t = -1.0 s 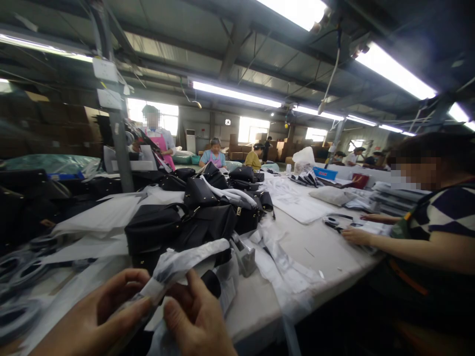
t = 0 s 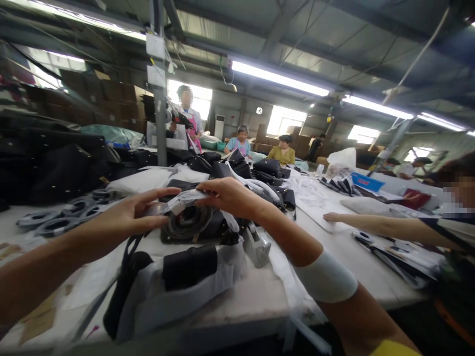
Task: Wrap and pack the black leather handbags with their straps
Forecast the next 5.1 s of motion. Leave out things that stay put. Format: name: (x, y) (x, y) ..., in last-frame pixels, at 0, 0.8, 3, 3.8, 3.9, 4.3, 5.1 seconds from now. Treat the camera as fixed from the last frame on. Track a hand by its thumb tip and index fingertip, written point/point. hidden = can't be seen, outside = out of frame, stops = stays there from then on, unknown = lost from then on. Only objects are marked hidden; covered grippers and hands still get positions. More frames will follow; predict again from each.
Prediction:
black leather handbag with protective wrapping: (178, 282) (194, 258) (203, 254) stops
brown hang tag with string and small packet: hidden hidden (53, 230) (157, 261) (171, 257) (192, 251) (213, 252)
right hand: (197, 204)/(195, 197) (208, 197)/(199, 196) (157, 300)/(140, 295) (136, 281)/(136, 263) (156, 276)/(153, 261) (200, 249)/(193, 240) (221, 250)/(227, 225)

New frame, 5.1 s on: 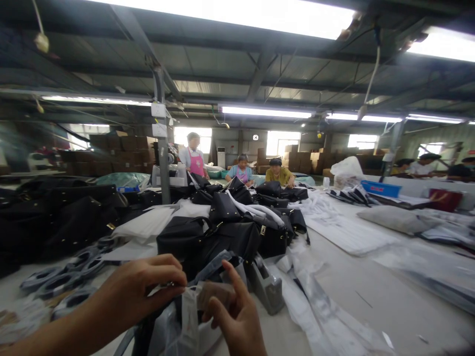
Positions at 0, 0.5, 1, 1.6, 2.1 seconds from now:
brown hang tag with string and small packet: (203, 301) (194, 315) (195, 314) (199, 309) (197, 325)
left hand: (182, 287)/(183, 293) (169, 276)/(168, 285) (179, 323)/(190, 288) (187, 295)/(181, 309) (177, 313)/(198, 292)
right hand: (211, 297)/(223, 263) (200, 316)/(197, 288) (209, 311)/(205, 301) (221, 314)/(218, 319) (221, 327)/(212, 334)

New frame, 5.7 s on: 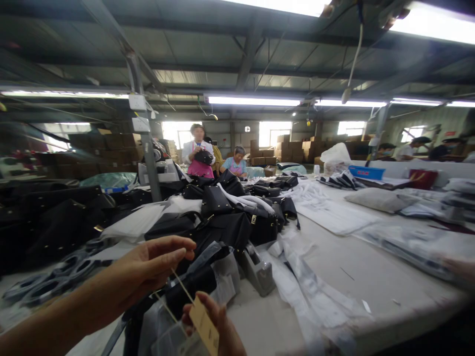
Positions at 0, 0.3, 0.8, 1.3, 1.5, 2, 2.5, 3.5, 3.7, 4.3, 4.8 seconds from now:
black leather handbag with protective wrapping: (186, 297) (186, 297) (186, 297) (186, 297) (186, 297) (186, 297) (186, 297) (168, 308) (167, 311) (166, 311) (161, 307)
brown hang tag with string and small packet: (204, 325) (210, 328) (192, 332) (173, 340) (168, 334) (176, 333) (160, 322) (167, 313) (167, 317) (169, 318) (166, 321)
left hand: (189, 250)/(194, 247) (191, 252)/(197, 249) (194, 256)/(201, 252) (182, 243)/(189, 238) (181, 243)/(189, 239) (163, 286)/(175, 276) (135, 292)/(147, 287) (152, 293)/(146, 305) (151, 291)/(148, 303) (150, 294)/(147, 305) (147, 280)/(145, 289)
right hand: (220, 307)/(194, 298) (233, 305)/(210, 275) (186, 333)/(187, 293) (179, 327)/(164, 328) (199, 313)/(187, 293) (163, 297)/(164, 305) (157, 289)/(165, 299) (146, 286)/(150, 294) (149, 288)/(152, 296) (156, 292)/(160, 289) (151, 298)/(156, 286)

